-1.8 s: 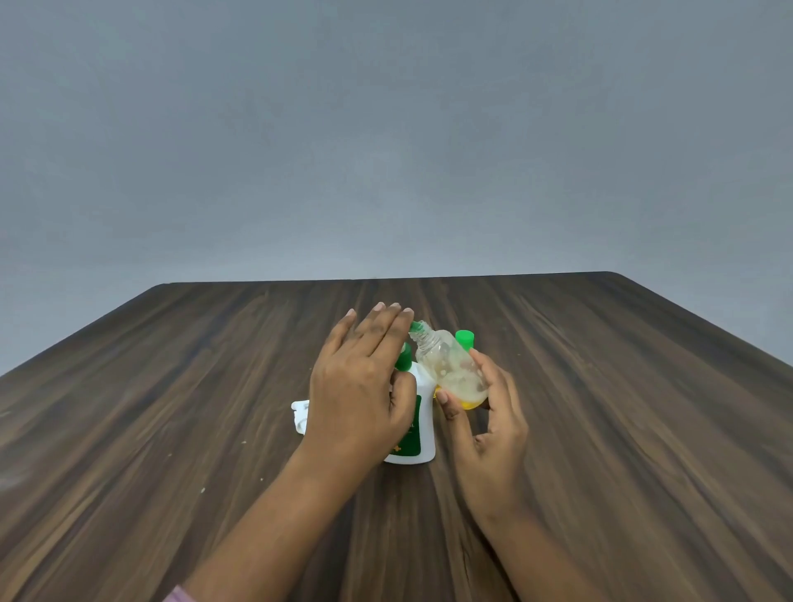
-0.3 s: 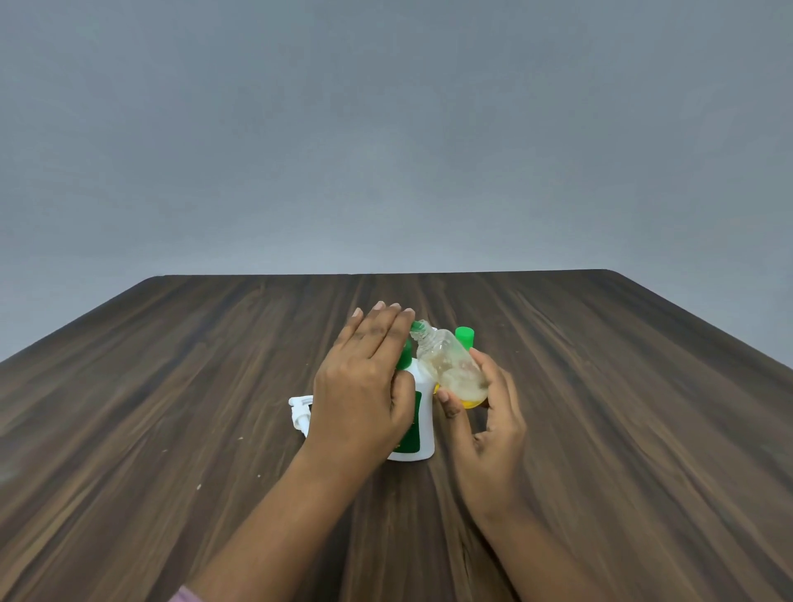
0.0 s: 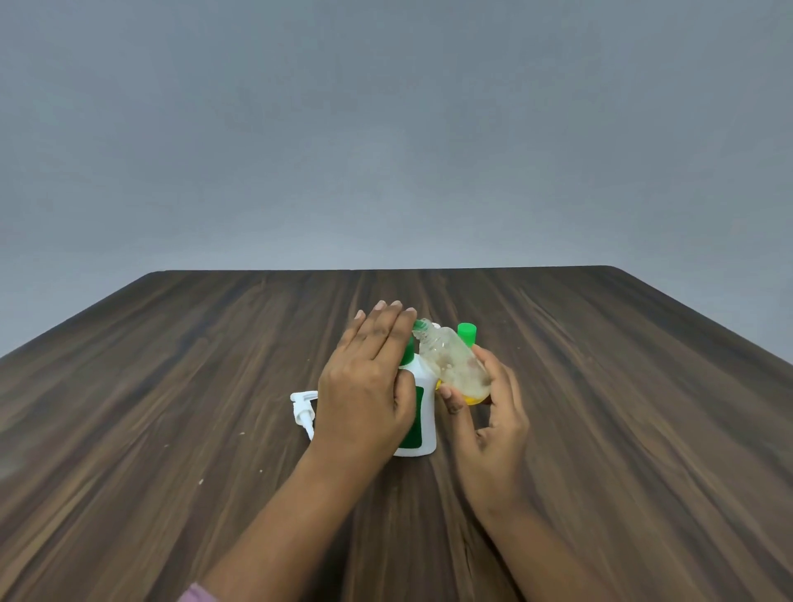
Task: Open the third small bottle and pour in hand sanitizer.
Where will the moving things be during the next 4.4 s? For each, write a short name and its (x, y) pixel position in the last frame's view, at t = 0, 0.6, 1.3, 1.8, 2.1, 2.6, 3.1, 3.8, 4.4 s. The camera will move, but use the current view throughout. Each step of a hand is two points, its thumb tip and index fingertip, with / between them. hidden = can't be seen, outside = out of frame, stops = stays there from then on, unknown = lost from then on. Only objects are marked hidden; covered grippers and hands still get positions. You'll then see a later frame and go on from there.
left hand: (391, 358)/(401, 308) (391, 361)/(402, 308) (402, 346)/(407, 303) (407, 343)/(409, 305) (401, 353)/(405, 310) (396, 357)/(404, 309) (400, 358)/(404, 308) (404, 347)/(406, 302) (401, 345)/(405, 302)

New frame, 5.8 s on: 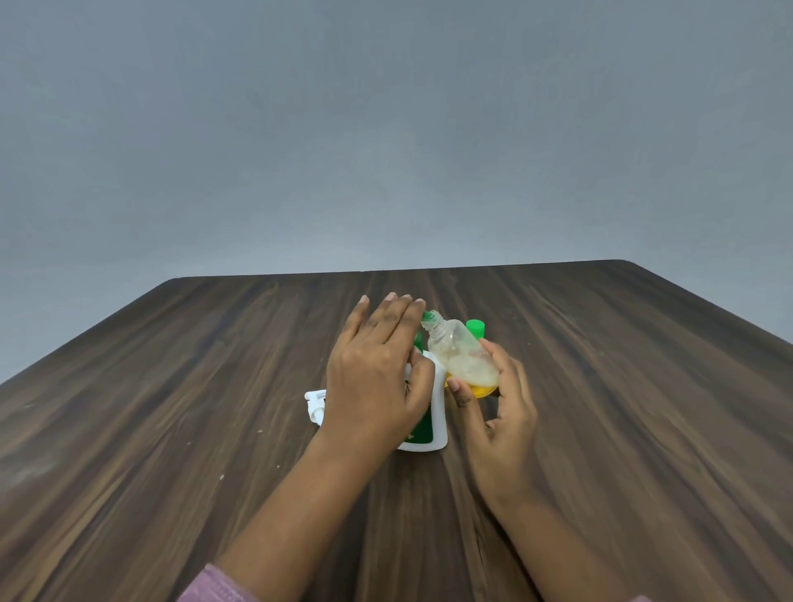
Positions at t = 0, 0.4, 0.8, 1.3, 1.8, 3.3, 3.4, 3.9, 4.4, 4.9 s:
left hand: (411, 345)/(413, 303) (406, 351)/(413, 307) (408, 354)/(414, 312) (408, 354)/(413, 309) (406, 352)/(412, 311) (413, 354)/(415, 310) (420, 355)/(418, 311) (415, 359)/(415, 310) (424, 359)/(416, 310) (412, 361)/(413, 309)

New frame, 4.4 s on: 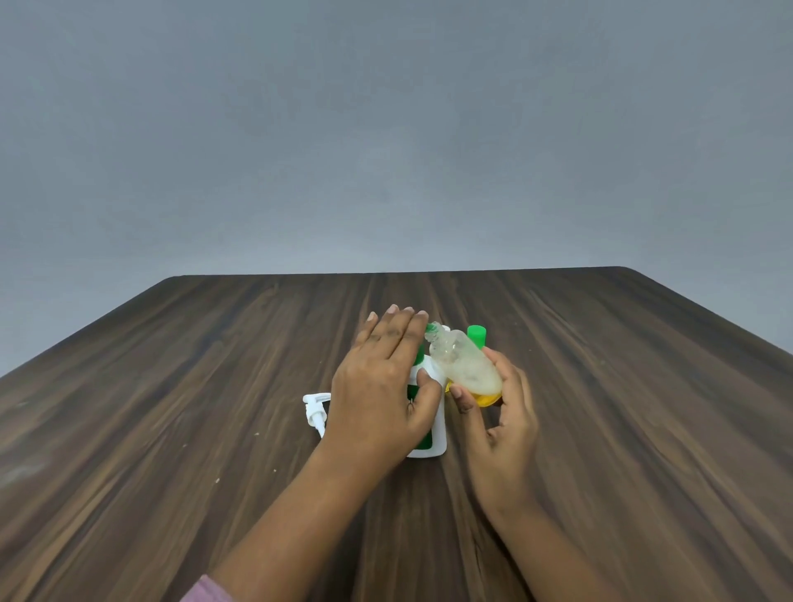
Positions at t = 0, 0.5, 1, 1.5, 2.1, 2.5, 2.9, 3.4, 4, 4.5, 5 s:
left hand: (424, 367)/(417, 316) (412, 369)/(414, 316) (413, 370)/(418, 317) (414, 364)/(418, 314) (409, 370)/(414, 316) (411, 362)/(413, 311) (413, 355)/(416, 307) (414, 355)/(418, 309) (408, 354)/(419, 307) (406, 360)/(417, 307) (404, 359)/(415, 311)

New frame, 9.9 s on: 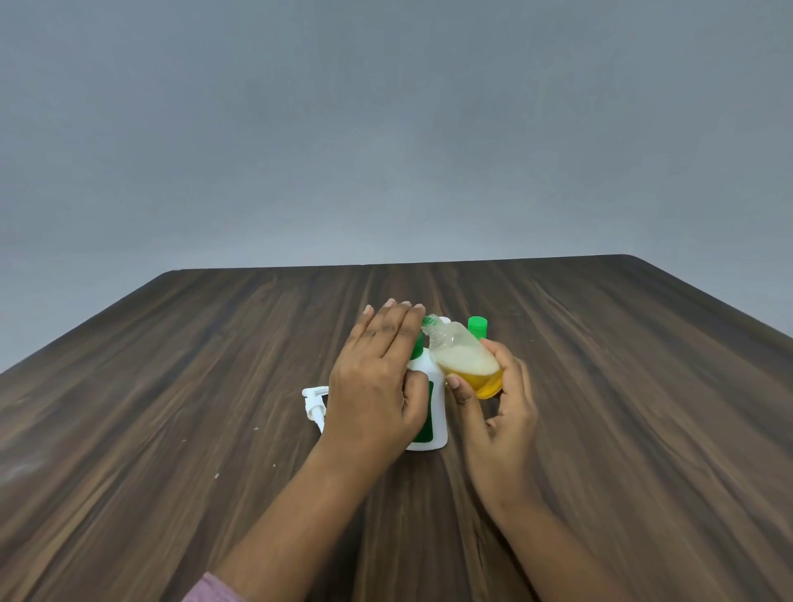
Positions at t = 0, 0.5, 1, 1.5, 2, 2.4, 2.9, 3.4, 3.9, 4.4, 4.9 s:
left hand: (405, 358)/(412, 307) (411, 355)/(417, 307) (413, 355)/(416, 305) (412, 356)/(414, 302) (411, 352)/(416, 303) (416, 356)/(419, 302) (418, 356)/(421, 304) (416, 349)/(422, 303) (415, 348)/(422, 307) (423, 345)/(422, 308) (426, 349)/(422, 306)

